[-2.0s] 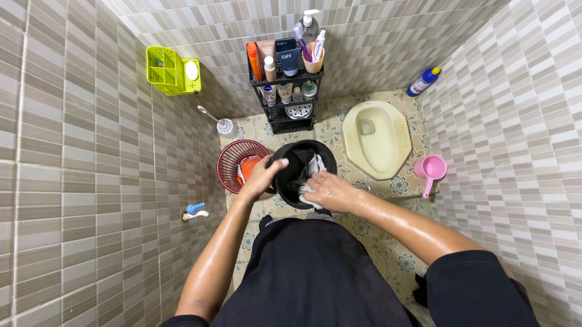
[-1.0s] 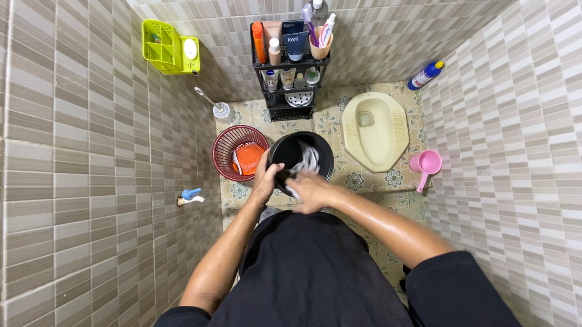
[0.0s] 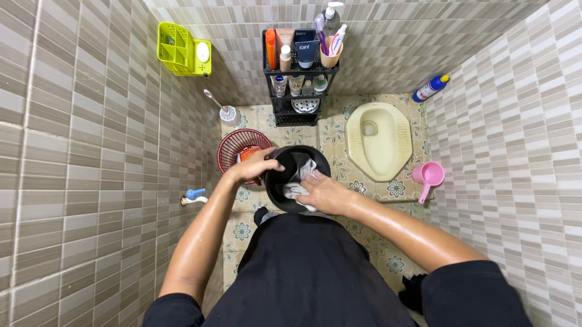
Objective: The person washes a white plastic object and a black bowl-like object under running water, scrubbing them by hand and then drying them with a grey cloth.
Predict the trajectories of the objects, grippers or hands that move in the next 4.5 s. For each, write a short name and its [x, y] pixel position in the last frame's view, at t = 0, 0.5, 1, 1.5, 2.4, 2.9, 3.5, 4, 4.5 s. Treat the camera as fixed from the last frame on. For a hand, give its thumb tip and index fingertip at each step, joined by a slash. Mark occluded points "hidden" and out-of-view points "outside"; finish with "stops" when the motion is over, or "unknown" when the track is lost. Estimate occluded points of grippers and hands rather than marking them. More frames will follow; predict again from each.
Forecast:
black bowl-like pot: [296, 178] [308, 153] [309, 168] [304, 170] [311, 181] [317, 180] [310, 163] [326, 167] [325, 165]
grey cloth: [301, 183] [311, 166] [315, 167] [313, 163] [319, 166] [322, 167] [319, 158] [322, 152] [325, 147]
left hand: [276, 166]/[280, 154] [294, 168]/[291, 161] [288, 170]/[287, 152] [285, 169]/[283, 153] [294, 169]/[286, 158] [296, 174]/[288, 161] [291, 164]/[287, 146] [314, 174]/[300, 147] [311, 170]/[298, 142]
right hand: [308, 202]/[297, 196] [310, 189]/[302, 181] [324, 203]/[307, 188] [331, 185]/[323, 171] [331, 184]/[331, 172] [328, 155]/[327, 139] [339, 157]/[344, 145] [316, 158]/[326, 148] [322, 177]/[319, 169]

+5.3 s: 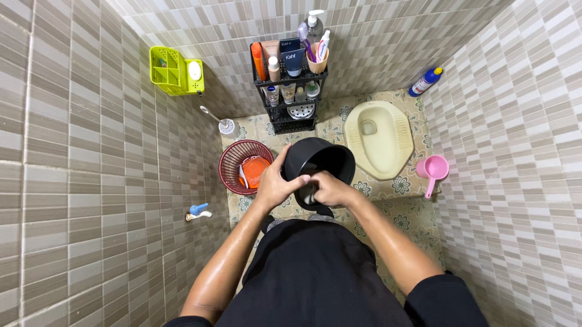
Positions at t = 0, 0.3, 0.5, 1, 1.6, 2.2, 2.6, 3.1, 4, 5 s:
grey cloth: [310, 192] [312, 179] [314, 170] [317, 151] [312, 154] [307, 158] [308, 173] [308, 195] [327, 163] hidden
left hand: [306, 180]/[289, 144] [305, 174]/[290, 144] [307, 177]/[281, 144] [307, 183]/[284, 154] [298, 180]/[283, 153] [301, 177]/[285, 147] [311, 185]/[282, 145] [298, 173]/[284, 147] [313, 184]/[294, 151] [314, 196]/[286, 150]
right hand: [310, 192]/[302, 187] [311, 173]/[313, 175] [315, 166]/[316, 160] [317, 147]/[310, 141] [310, 177]/[311, 172] [302, 167]/[297, 162] [323, 151]/[315, 147] [311, 194]/[306, 193] [323, 164]/[323, 156] [329, 160]/[309, 154]

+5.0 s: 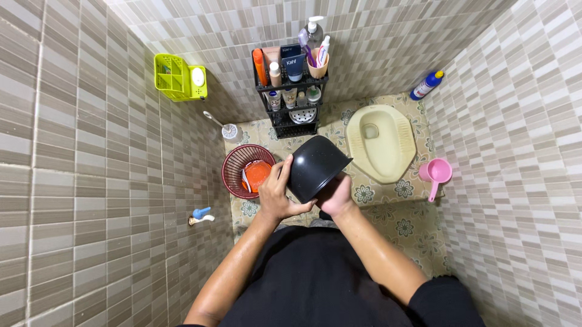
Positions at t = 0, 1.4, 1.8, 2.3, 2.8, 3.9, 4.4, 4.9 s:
black bowl-like pot: [317, 168] [293, 154] [313, 176] [306, 179] hidden [292, 183] [304, 197] [281, 187]
grey cloth: hidden [347, 170] [320, 176] [317, 191] [312, 182] [340, 197] [332, 188] [325, 212]
left hand: [316, 198]/[289, 153] [274, 157]/[285, 152] [299, 180]/[305, 188] [299, 186]/[302, 193] [294, 180]/[299, 184] [247, 159]/[266, 161] [282, 170]/[279, 184] [241, 162]/[262, 157]
right hand: [331, 163]/[312, 157] [361, 199]/[339, 163] [315, 179]/[320, 146] [312, 167]/[316, 151] [304, 168]/[311, 146] [331, 162]/[325, 160] [312, 168]/[310, 160] [329, 184]/[323, 179]

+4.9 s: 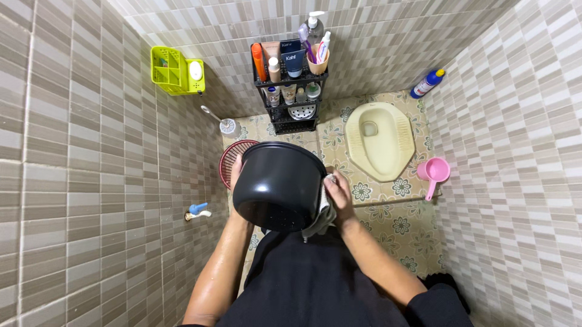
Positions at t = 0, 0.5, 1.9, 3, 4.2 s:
black bowl-like pot: [279, 185] [301, 199] [288, 169] [290, 170] [297, 175]
grey cloth: [323, 211] [346, 203] [337, 186] [328, 195] [323, 168]
left hand: [239, 159]/[260, 155] [263, 162]/[283, 175] [245, 157]/[268, 149] [249, 164]/[267, 156] [268, 161]/[265, 181]
right hand: [327, 182]/[321, 177] [335, 183]/[331, 187] [332, 153]/[325, 147] [330, 157]/[317, 160] [326, 142]/[323, 140]

